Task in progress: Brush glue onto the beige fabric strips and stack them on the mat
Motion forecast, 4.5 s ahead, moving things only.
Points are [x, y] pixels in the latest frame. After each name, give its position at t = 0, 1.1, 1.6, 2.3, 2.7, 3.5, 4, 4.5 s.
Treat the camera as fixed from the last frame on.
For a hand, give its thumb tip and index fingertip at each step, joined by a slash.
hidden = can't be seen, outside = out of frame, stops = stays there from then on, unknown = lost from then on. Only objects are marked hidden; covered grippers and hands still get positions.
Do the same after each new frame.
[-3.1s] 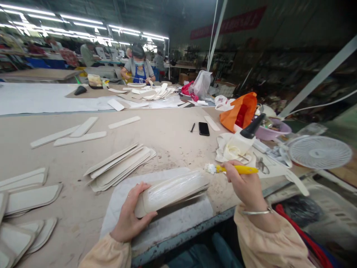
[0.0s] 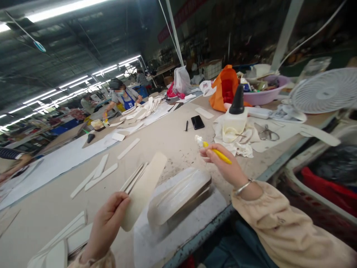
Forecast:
yellow glue brush: [214, 151] [210, 159] [207, 160] [204, 162] [202, 162] [205, 159] [198, 166] [203, 171]
cream fabric strip: [144, 191] [173, 192] [176, 191] [180, 192] [180, 193] [179, 195] [173, 191] [173, 181]
beige backing strip: [178, 195] [178, 195] [178, 195] [178, 195] [178, 195] [180, 197] [173, 194] [174, 184]
left hand: [128, 199]/[128, 202] [140, 221]/[145, 219] [150, 216]/[150, 210] [159, 215]/[152, 205] [159, 217]/[152, 203] [160, 215]/[154, 206] [147, 188]/[142, 181] [142, 165]/[139, 157]
right hand: [208, 152]/[207, 151] [201, 167]/[207, 160] [198, 167]/[205, 160] [197, 169]/[201, 163] [197, 170]/[199, 165] [201, 167]/[201, 161] [192, 179]/[197, 170] [192, 183]/[199, 176]

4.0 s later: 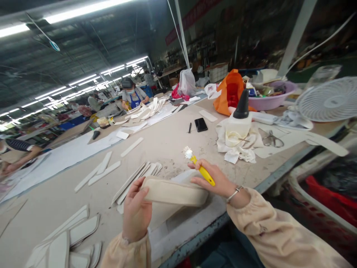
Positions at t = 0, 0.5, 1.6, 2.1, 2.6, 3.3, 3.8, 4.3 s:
yellow glue brush: [200, 168] [204, 173] [220, 175] [216, 177] [211, 180] [211, 183] [211, 183] [204, 188]
cream fabric strip: [174, 191] [174, 180] [171, 180] [169, 183] [169, 185] [172, 188] [172, 188] [168, 193]
beige backing strip: [174, 194] [177, 184] [175, 186] [172, 189] [171, 190] [171, 193] [172, 193] [167, 197]
left hand: [149, 186]/[145, 179] [146, 163]/[143, 156] [146, 170]/[142, 160] [145, 174]/[139, 164] [145, 174]/[140, 164] [148, 172]/[140, 167] [148, 174]/[143, 166] [156, 191]/[151, 185]
right hand: [193, 180]/[198, 172] [193, 184]/[200, 178] [209, 185]/[216, 180] [206, 189]/[213, 181] [204, 197]/[208, 184] [202, 194]/[208, 188] [200, 195]/[207, 188] [193, 200]/[200, 191]

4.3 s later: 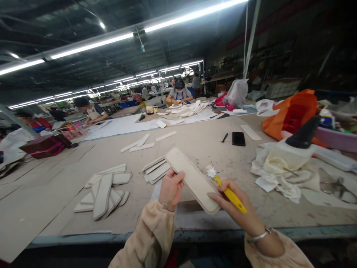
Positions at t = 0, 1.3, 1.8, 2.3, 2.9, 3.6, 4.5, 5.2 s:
yellow glue brush: [227, 191] hidden hidden [230, 171] [206, 184] [205, 181] [196, 190] [186, 189]
cream fabric strip: [192, 179] [127, 175] [134, 162] [136, 163] stops
beige backing strip: [192, 181] [127, 175] [134, 163] stops
left hand: [187, 172]/[183, 167] [125, 163]/[127, 162] [131, 153]/[129, 153] [152, 183]/[150, 174] [175, 201]/[170, 183] stops

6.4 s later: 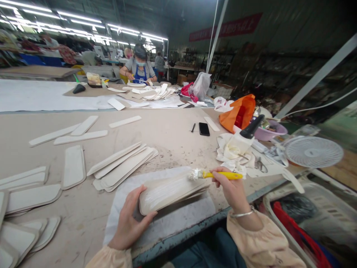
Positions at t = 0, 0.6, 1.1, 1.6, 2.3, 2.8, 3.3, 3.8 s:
yellow glue brush: [216, 175] [215, 181] [212, 175] [213, 180] [182, 199] [175, 195] [217, 177] [213, 186]
right hand: [212, 173]/[210, 175] [212, 179]/[209, 180] [210, 174]/[206, 175] [209, 179]/[205, 180] [178, 198]/[174, 198] [175, 196]/[172, 195] [213, 174]/[211, 176] [210, 188]/[204, 184]

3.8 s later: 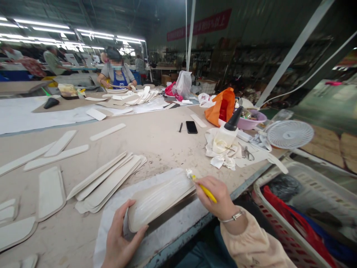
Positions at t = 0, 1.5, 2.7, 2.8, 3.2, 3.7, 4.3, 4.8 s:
yellow glue brush: [201, 186] [236, 177] [225, 171] [225, 170] [225, 167] [216, 174] [202, 176] [200, 176]
cream fabric strip: hidden hidden [104, 167] [104, 165] [148, 190] [177, 194] [169, 194] [168, 195]
right hand: [199, 189]/[193, 186] [240, 169]/[241, 179] [228, 170]/[229, 171] [228, 169]/[229, 170] [223, 167]/[221, 166] [204, 177]/[212, 174] [192, 182]/[198, 178] [192, 181]/[196, 179]

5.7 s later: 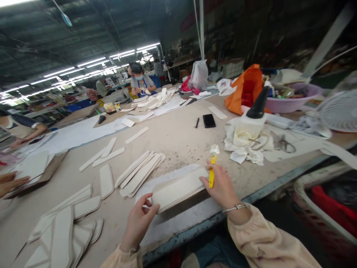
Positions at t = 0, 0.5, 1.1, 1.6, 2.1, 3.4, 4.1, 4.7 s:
yellow glue brush: [213, 168] [214, 167] [215, 164] [233, 166] [262, 168] [265, 170] [260, 170] [262, 171]
cream fabric strip: [178, 188] [184, 185] [187, 181] [207, 190] [244, 206] [255, 225] [245, 219] [246, 223]
beige backing strip: [180, 192] [180, 192] [188, 183] [207, 192] [244, 208] [254, 227] [244, 221] [245, 224]
left hand: [159, 203]/[154, 196] [170, 194]/[165, 181] [179, 188]/[176, 174] unknown

